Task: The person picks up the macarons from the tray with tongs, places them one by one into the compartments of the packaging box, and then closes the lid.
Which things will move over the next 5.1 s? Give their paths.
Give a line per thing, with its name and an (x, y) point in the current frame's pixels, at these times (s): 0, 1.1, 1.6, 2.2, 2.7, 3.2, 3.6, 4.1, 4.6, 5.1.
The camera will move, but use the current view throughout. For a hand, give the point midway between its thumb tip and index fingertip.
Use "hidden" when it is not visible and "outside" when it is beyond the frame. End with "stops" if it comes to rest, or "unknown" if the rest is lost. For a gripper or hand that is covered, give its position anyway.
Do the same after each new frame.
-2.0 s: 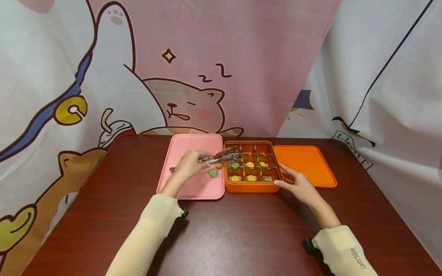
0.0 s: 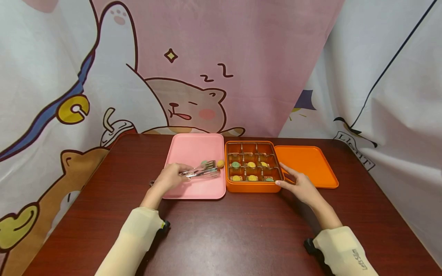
metal tongs: (188, 173) (189, 167) (193, 160) (204, 155) (213, 152) (226, 146) (232, 146) (238, 145) (241, 146) (236, 145)
green macaron: (215, 173) (215, 160) (219, 152) (231, 147) (240, 144) (253, 139) (258, 139) (264, 139) (264, 154) (264, 154)
left hand: (196, 174) (198, 167) (203, 160) (214, 155) (224, 151) (235, 146) (241, 145) (247, 145) (250, 146) (246, 145)

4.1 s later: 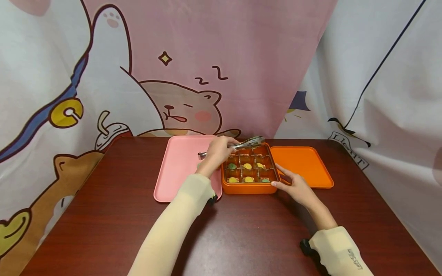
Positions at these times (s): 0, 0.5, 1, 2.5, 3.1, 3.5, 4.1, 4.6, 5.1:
metal tongs: (233, 146) (237, 147) (232, 146) (204, 151) (188, 158) (186, 165) (188, 167) (187, 165) (189, 160)
green macaron: (259, 140) (260, 155) stops
yellow macaron: (216, 166) (216, 166) (216, 166) (216, 166) (216, 166) (216, 166) (215, 164) (214, 161) (215, 154)
left hand: (242, 146) (246, 147) (242, 147) (214, 150) (197, 158) (196, 166) (196, 167) (194, 165) (198, 160)

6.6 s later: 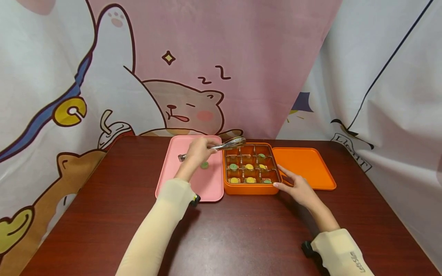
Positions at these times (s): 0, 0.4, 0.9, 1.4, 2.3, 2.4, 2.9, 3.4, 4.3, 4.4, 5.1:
metal tongs: (214, 149) (219, 148) (223, 150) (224, 151) (215, 150) (211, 151) (190, 172) (187, 177) (185, 168) (184, 168) (183, 172)
yellow macaron: (241, 141) (246, 142) (248, 144) (246, 155) stops
left hand: (223, 148) (229, 148) (232, 150) (233, 151) (221, 151) (217, 153) (196, 163) (196, 165) (189, 173) stops

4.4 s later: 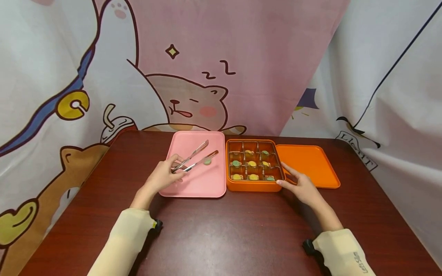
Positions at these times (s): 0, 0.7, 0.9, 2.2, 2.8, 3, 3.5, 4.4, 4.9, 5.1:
metal tongs: (187, 164) (186, 169) (185, 168) (207, 149) (211, 151) (211, 151) (208, 150) (169, 158) (163, 166) (163, 166)
green macaron: (207, 161) (207, 161) (207, 160) (232, 137) (234, 148) (236, 152) stops
left hand: (190, 169) (189, 171) (187, 171) (211, 152) (216, 153) (217, 153) (212, 154) (171, 162) (165, 168) (165, 166)

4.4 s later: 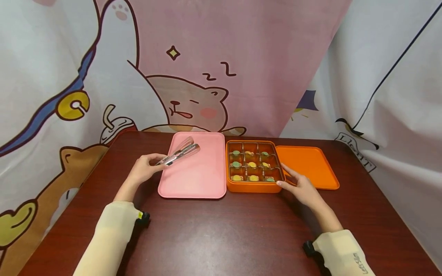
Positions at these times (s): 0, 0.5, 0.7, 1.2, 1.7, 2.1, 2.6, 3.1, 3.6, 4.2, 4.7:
metal tongs: (169, 159) (164, 166) stops
left hand: (171, 162) (165, 169) (165, 167) (162, 162) (161, 158) (165, 152) (177, 144) (200, 147) (238, 157) (252, 164) (253, 165)
right hand: (285, 172) (285, 172) (285, 172) (286, 172) (292, 167) (297, 161) (299, 150) (318, 150) (337, 164) (344, 178) (349, 150)

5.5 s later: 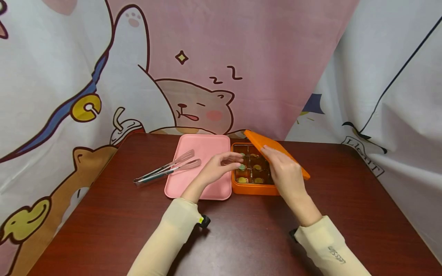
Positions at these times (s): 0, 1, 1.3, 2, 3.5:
orange box lid: (276, 150) (267, 161) (266, 160) (264, 160) (260, 162)
left hand: (247, 161) (243, 161) (244, 162) (245, 163) (239, 168)
right hand: (271, 154) (246, 172) (252, 169) (295, 164) (291, 170)

